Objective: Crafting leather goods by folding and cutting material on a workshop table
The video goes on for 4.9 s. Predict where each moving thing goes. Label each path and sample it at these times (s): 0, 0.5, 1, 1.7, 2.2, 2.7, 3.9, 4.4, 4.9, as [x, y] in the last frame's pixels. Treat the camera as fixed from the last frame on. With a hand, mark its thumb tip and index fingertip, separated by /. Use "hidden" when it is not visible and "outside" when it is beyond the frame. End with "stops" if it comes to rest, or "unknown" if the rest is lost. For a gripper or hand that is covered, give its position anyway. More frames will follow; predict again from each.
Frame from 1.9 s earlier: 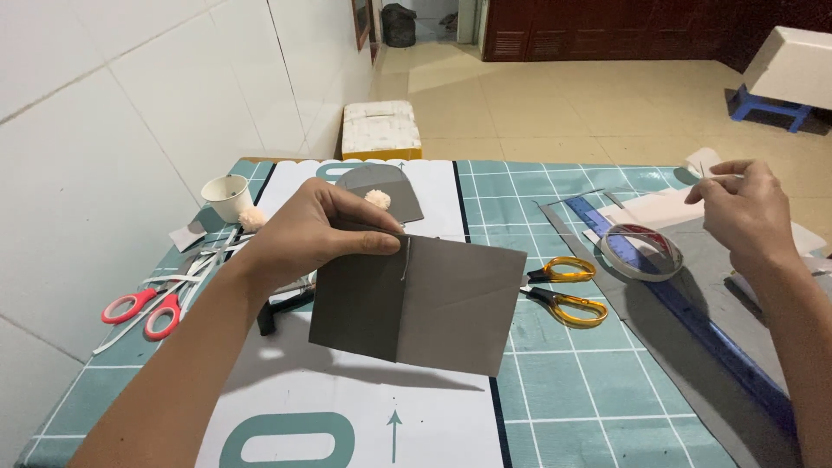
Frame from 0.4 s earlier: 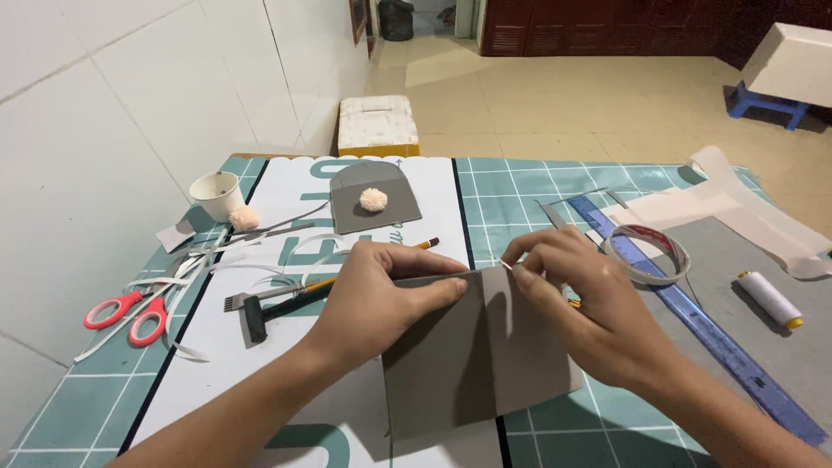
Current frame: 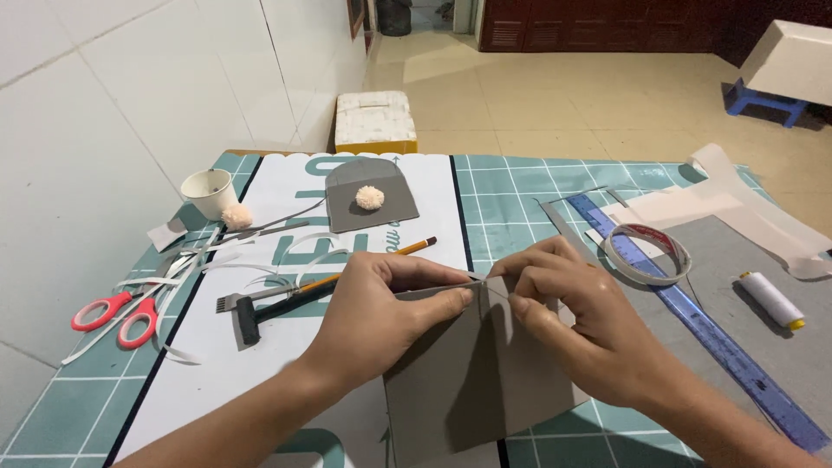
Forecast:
gray folded leather piece with flap: [478, 367] [478, 369] [478, 369] [479, 369] [469, 361] [472, 364] [466, 356] [441, 354] [435, 368]
left hand: [470, 293]/[473, 289] [472, 294]/[476, 290] [473, 294]/[475, 289] [473, 296]/[474, 292] [470, 296]/[471, 294] [470, 296]/[473, 293] [470, 282]/[472, 286] [445, 282]/[443, 276] [435, 303]/[442, 277]
right hand: [520, 295]/[533, 324] [520, 298]/[531, 328] [519, 300]/[525, 328] [520, 303]/[526, 328] [507, 303]/[513, 329] [498, 302]/[503, 325] [499, 290]/[497, 310] [510, 301]/[512, 328] [510, 326]/[536, 363]

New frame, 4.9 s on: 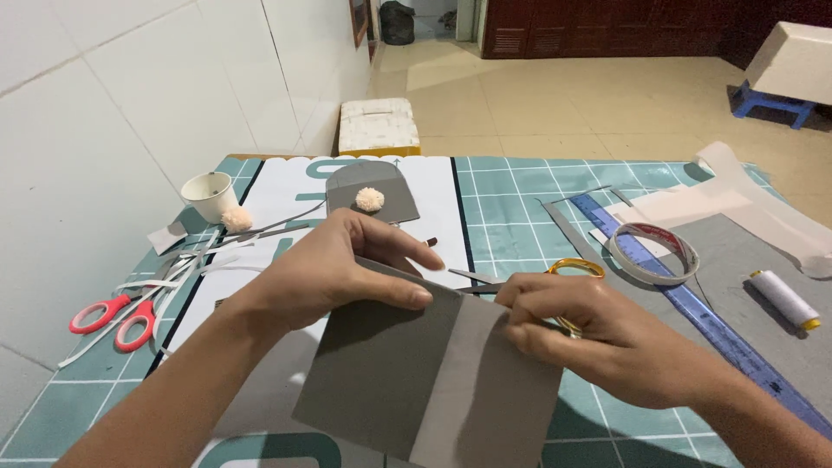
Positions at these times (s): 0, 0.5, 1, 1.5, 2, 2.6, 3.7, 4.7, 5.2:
gray folded leather piece with flap: [432, 371] [474, 368] [462, 307] [466, 332] [476, 375] [479, 385] [426, 276] [474, 302] [470, 349]
sewing needle with white thread: [492, 307] [489, 321] [568, 259] [511, 278] [497, 297] [489, 305] [560, 260] [493, 294] [494, 289]
left hand: [432, 303]/[440, 277] [484, 287]/[490, 280] [406, 281]/[467, 245] [406, 285]/[487, 241] [464, 314]/[484, 299] [475, 317]/[472, 320] [417, 237]/[416, 228] [461, 286]/[460, 279] [480, 301]/[472, 294]
right hand: [509, 326]/[536, 365] [508, 315]/[528, 354] [573, 248]/[567, 289] [523, 279]/[540, 317] [511, 303]/[529, 339] [502, 310]/[530, 345] [560, 256]/[568, 281] [513, 305]/[524, 331] [512, 296]/[519, 339]

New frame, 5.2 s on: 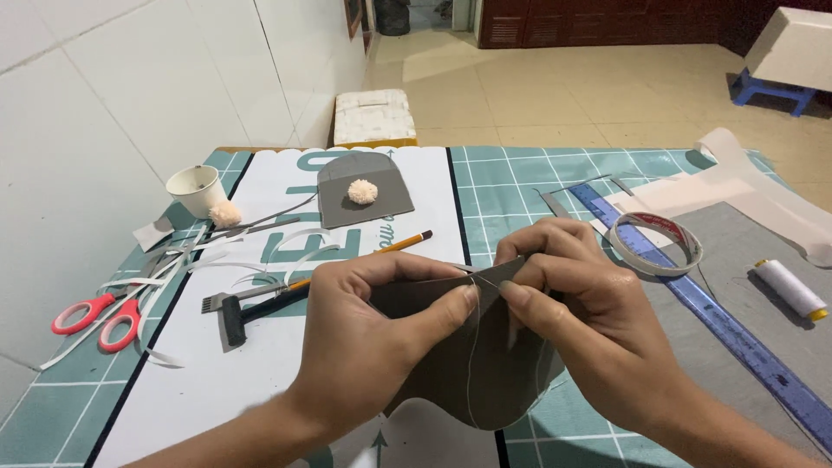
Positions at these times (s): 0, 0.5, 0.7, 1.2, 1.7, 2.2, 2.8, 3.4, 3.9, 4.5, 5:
gray folded leather piece with flap: [465, 344] [466, 351] [468, 343] [438, 260] [404, 254] [402, 261] [417, 267] [479, 278] [478, 280] [448, 258] [490, 284]
sewing needle with white thread: [490, 282] [489, 285] [487, 284] [478, 290] [469, 301] [470, 305] [479, 309] [475, 314] [470, 307] [475, 288] [479, 274]
left hand: [476, 294]/[468, 287] [479, 296]/[469, 289] [474, 296]/[469, 289] [455, 316]/[446, 301] [442, 324]/[455, 298] [442, 337]/[457, 302] [444, 342]/[467, 311] [465, 330]/[457, 308] [460, 318]/[457, 294] [447, 296]/[455, 287] [471, 310]/[477, 307]
right hand: [510, 289]/[517, 334] [510, 292]/[516, 336] [508, 291]/[512, 329] [502, 291]/[488, 290] [494, 307]/[477, 315] [495, 304]/[485, 333] [494, 304]/[489, 324] [488, 311]/[478, 338] [478, 322]/[486, 360] [537, 243]/[525, 240] [530, 229]/[512, 263]

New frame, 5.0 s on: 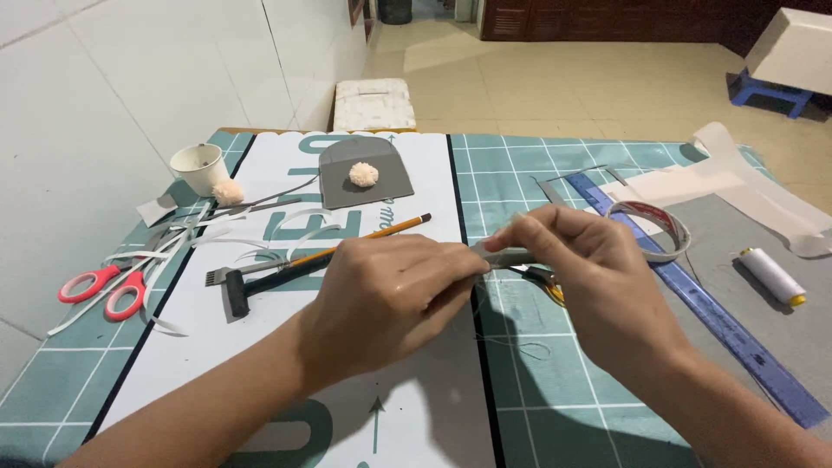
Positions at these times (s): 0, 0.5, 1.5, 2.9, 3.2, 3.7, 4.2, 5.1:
gray folded leather piece with flap: [491, 257] [473, 304] [424, 345] [457, 370] [452, 369] [455, 368] [466, 381] [461, 376]
sewing needle with white thread: [481, 250] [777, 80] [746, 139] [487, 295] [500, 267] [494, 289] [487, 312] [556, 216]
left hand: [474, 280]/[480, 277] [456, 280]/[463, 271] [430, 299]/[431, 286] [466, 314]/[466, 302] [465, 309]/[465, 299] [466, 310]/[464, 299] [475, 328]/[476, 317] [473, 312]/[471, 303]
right hand: [531, 207]/[512, 240] [767, 85]/[751, 111] [757, 142]/[737, 140] [502, 287]/[509, 309] [503, 265]/[518, 291] [564, 256]/[527, 226] [500, 315]/[494, 339] [551, 222]/[558, 235]

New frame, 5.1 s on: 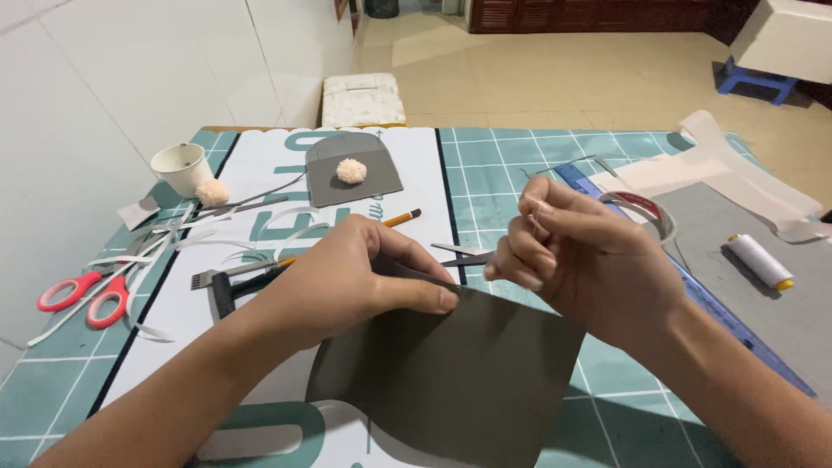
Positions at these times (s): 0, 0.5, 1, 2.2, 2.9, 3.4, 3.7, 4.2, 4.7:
gray folded leather piece with flap: [445, 371] [435, 373] [434, 373] [424, 363] [358, 321] [331, 326] [328, 329] [319, 299] [301, 339]
sewing needle with white thread: [536, 205] [456, 281] [457, 278] hidden hidden [505, 288] [546, 227] [627, 192] [741, 129]
left hand: [455, 305]/[454, 296] [452, 297]/[449, 298] [449, 299]/[450, 302] [441, 294]/[443, 296] [374, 252]/[374, 250] [336, 256]/[349, 244] [334, 257]/[343, 253] [319, 227]/[325, 230] [314, 269]/[317, 269]
right hand: [531, 212]/[538, 225] [472, 289]/[449, 287] [471, 276]/[460, 281] [490, 259]/[475, 227] [530, 293]/[492, 226] [508, 288]/[513, 297] [560, 216]/[564, 203] [629, 197]/[646, 187] [745, 123]/[746, 120]

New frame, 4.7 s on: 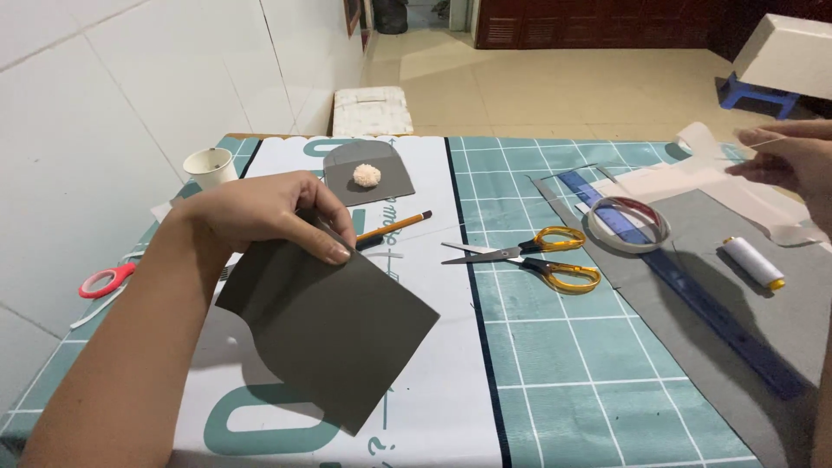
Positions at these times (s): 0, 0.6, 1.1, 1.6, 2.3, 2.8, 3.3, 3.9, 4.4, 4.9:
gray folded leather piece with flap: [330, 322] [440, 321] [457, 300] [464, 307] [459, 310] [457, 309] [448, 303] [442, 268] [412, 305] [431, 345]
sewing needle with white thread: [734, 140] [627, 184] [482, 244] [484, 258] [477, 263] [481, 257] [480, 250] [532, 212] [779, 76] [760, 123]
left hand: [343, 259]/[344, 260] [453, 263]/[452, 261] [462, 245]/[458, 243] [469, 251]/[468, 247] [473, 254]/[468, 252] [474, 254]/[469, 250] [476, 252]/[473, 250] [445, 224]/[443, 217] [410, 259]/[410, 255] [418, 316]/[425, 314]
right hand: [738, 135]/[739, 132] [675, 137]/[552, 176] [495, 264]/[534, 238] [492, 270]/[491, 267] [484, 273]/[477, 280] [483, 264]/[485, 290] [486, 258]/[489, 285] [534, 229]/[539, 230] [763, 95]/[773, 102] [744, 132]/[765, 149]

